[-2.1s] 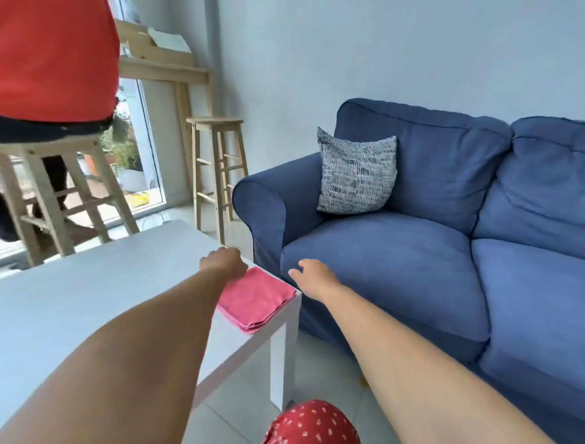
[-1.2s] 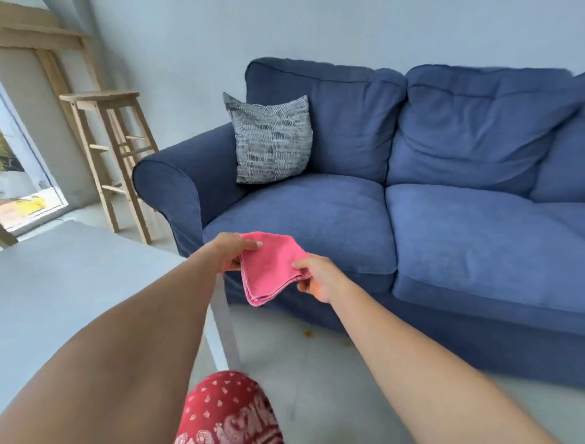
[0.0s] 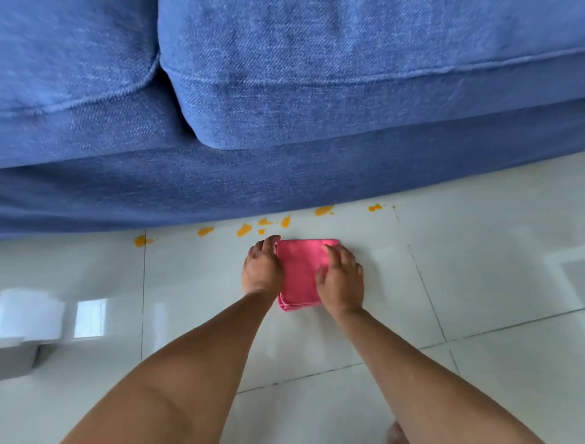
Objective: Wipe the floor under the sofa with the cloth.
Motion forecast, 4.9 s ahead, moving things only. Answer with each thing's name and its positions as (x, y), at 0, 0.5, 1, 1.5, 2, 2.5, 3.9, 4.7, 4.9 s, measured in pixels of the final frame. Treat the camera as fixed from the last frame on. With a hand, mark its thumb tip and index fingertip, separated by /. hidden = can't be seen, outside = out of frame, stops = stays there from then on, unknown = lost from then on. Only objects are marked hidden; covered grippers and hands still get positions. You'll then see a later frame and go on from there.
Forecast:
pink cloth: (306, 271) (408, 247) (341, 230) (327, 227) (285, 232) (283, 224) (195, 283) (227, 232) (169, 224)
left hand: (272, 257)/(277, 238) (307, 260)/(300, 235) (300, 258)/(298, 236) (294, 262)/(294, 235) (240, 264)/(227, 242) (237, 264)/(226, 242) (130, 290)/(111, 273) (98, 286)/(76, 272) (92, 289)/(76, 272)
right hand: (321, 269)/(327, 249) (381, 246)/(404, 231) (325, 240)/(325, 219) (308, 236)/(311, 216) (266, 243)/(271, 220) (261, 228)/(269, 211) (179, 308)/(174, 281) (208, 245)/(213, 228) (146, 224)/(158, 211)

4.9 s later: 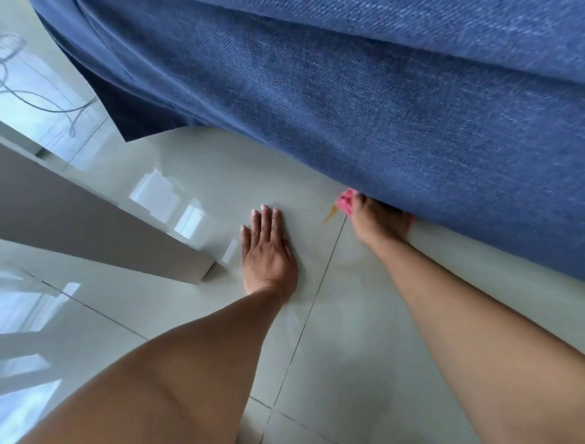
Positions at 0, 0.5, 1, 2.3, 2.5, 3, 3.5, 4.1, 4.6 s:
pink cloth: (373, 205) (412, 234) (431, 268) (544, 305) (460, 270) outside outside outside outside
left hand: (279, 234)/(271, 207) (273, 239)/(269, 206) (275, 240)/(270, 208) (346, 269)/(337, 236) (346, 269)/(337, 236) (462, 322)/(455, 285) (457, 322)/(453, 282) (537, 339)/(533, 293) outside/(583, 312)
right hand: (359, 194)/(368, 185) (386, 231)/(391, 209) (403, 279)/(408, 248) (504, 298)/(523, 273) (426, 269)/(442, 243) (578, 321)/outside outside outside outside

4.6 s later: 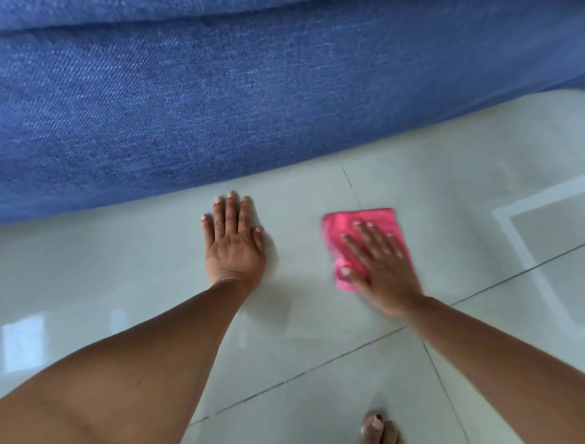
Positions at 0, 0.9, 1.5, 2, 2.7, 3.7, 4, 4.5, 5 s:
pink cloth: (367, 248) (361, 201) (295, 246) (194, 301) (167, 301) (33, 226) (25, 316) (23, 289) (104, 345)
left hand: (254, 228)/(240, 198) (179, 244)/(159, 213) (138, 262)/(120, 233) (46, 292)/(24, 264) outside outside outside outside outside
right hand: (348, 267)/(343, 235) (335, 207)/(345, 184) (274, 275)/(267, 240) (174, 346)/(154, 314) (141, 353)/(117, 320) outside outside outside (61, 366)/(78, 368)

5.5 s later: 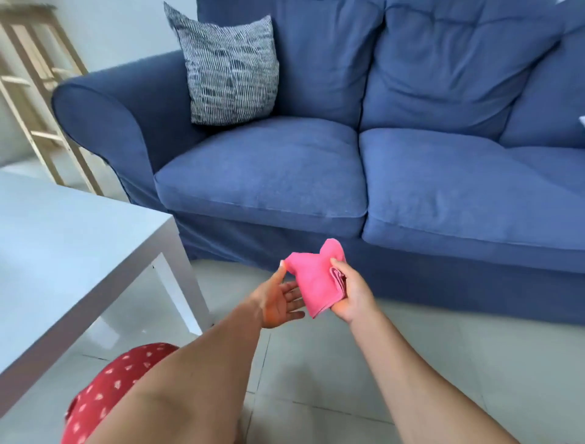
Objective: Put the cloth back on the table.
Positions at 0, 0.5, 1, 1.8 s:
pink cloth: (318, 277) (190, 209) (18, 269) (109, 246)
left hand: (287, 261)/(309, 286) (167, 166)/(176, 172) outside (85, 212)/(73, 200)
right hand: (329, 263)/(320, 263) (209, 177)/(209, 184) (46, 233)/(52, 240) (138, 223)/(156, 203)

